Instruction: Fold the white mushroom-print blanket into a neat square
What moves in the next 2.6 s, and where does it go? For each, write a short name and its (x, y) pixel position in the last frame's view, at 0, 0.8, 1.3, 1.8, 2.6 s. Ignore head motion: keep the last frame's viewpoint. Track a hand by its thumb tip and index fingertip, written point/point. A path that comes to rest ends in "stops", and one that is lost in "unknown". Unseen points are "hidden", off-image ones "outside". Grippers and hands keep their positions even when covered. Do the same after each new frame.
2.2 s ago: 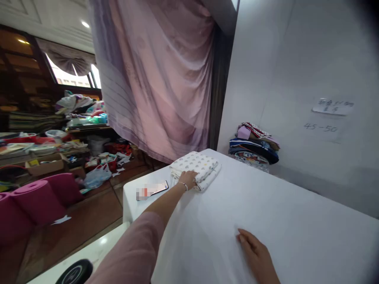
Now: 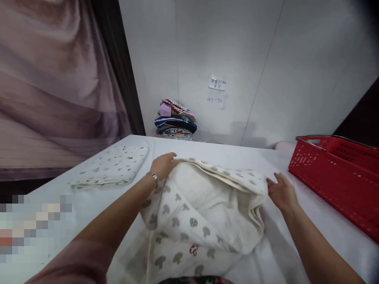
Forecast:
white mushroom-print blanket: (204, 215) hidden hidden (200, 200) (198, 228)
red plastic basket: (340, 180) (340, 180) outside outside (350, 185)
right hand: (281, 174)/(268, 171) (300, 194)/(292, 187) outside outside (234, 198)/(231, 185)

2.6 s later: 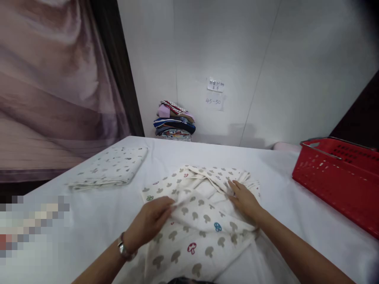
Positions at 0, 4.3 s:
white mushroom-print blanket: (195, 225) (187, 210)
left hand: (174, 208)/(176, 210) (139, 165)/(134, 166)
right hand: (232, 196)/(228, 183) (279, 220)/(274, 221)

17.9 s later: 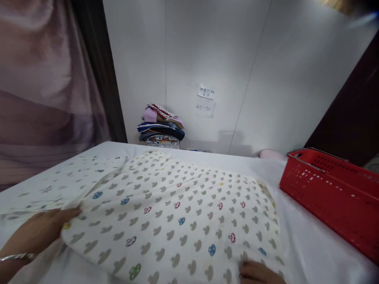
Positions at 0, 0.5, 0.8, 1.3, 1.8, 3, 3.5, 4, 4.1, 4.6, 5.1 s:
white mushroom-print blanket: hidden (179, 210) (179, 206) (172, 206) (171, 205) (171, 217) stops

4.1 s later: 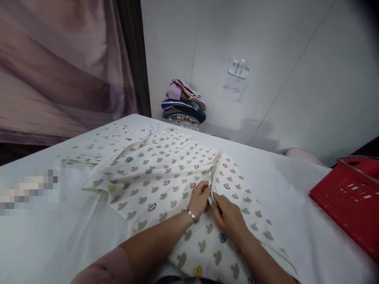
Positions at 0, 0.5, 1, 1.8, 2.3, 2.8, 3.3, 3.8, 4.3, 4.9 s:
white mushroom-print blanket: (187, 196) (187, 196) (186, 194) (198, 208) (197, 208) (195, 204) (212, 198) (207, 216) (202, 220) (192, 223)
left hand: (213, 185)/(212, 189) (213, 188)/(212, 188) (212, 188)/(210, 180) (222, 182)/(228, 174) (211, 167)/(214, 167) (218, 160)/(220, 160) (217, 157)/(216, 155) (211, 180)/(213, 178) (207, 190)/(210, 187) (230, 222)/(239, 222)
right hand: (215, 206)/(211, 194) (212, 208)/(210, 194) (214, 204)/(209, 193) (336, 241)/(324, 222) (353, 254)/(344, 238) unknown

